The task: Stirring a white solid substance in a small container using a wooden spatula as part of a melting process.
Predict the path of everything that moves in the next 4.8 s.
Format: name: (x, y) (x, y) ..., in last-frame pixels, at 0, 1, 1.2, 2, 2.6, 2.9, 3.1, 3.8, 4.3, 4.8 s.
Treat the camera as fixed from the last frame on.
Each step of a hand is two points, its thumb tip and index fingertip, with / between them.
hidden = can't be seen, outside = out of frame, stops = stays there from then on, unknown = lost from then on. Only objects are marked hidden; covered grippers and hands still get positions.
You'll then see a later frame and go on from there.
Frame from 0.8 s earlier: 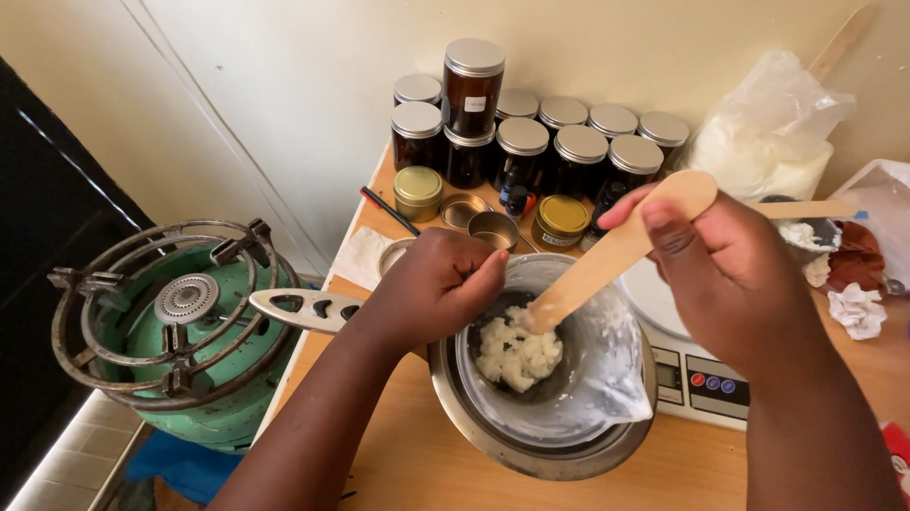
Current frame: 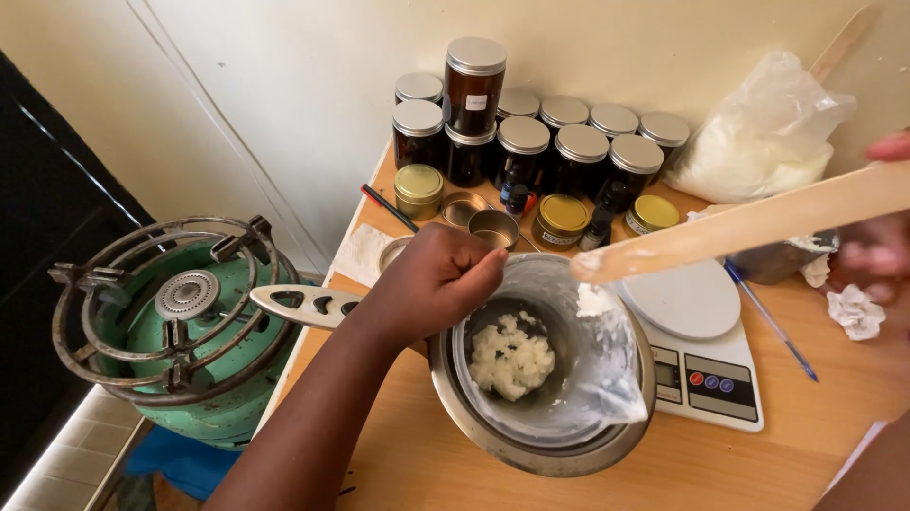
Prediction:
wooden spatula: (754, 224) (758, 223) (755, 284) (715, 223) (582, 281) (554, 381) (617, 320) (548, 326) (544, 301) (546, 318)
clear plastic measuring jug: (549, 351) (545, 341) (550, 331) (550, 329) (551, 334) (548, 340) (550, 347) stops
left hand: (507, 253)/(453, 290) (501, 243)/(449, 288) (496, 241)/(448, 280) (493, 242)/(446, 272) (494, 244)/(446, 276) (502, 250)/(449, 282) (507, 258)/(452, 286) stops
right hand: (861, 164)/(867, 267) (861, 172)/(826, 190) (865, 221)/(811, 231) (748, 200)/(708, 200) (591, 287)/(561, 283) (568, 386)/(532, 402) (604, 340)/(563, 332) (540, 319)/(562, 340) (540, 289)/(531, 306) (541, 310)/(536, 324)

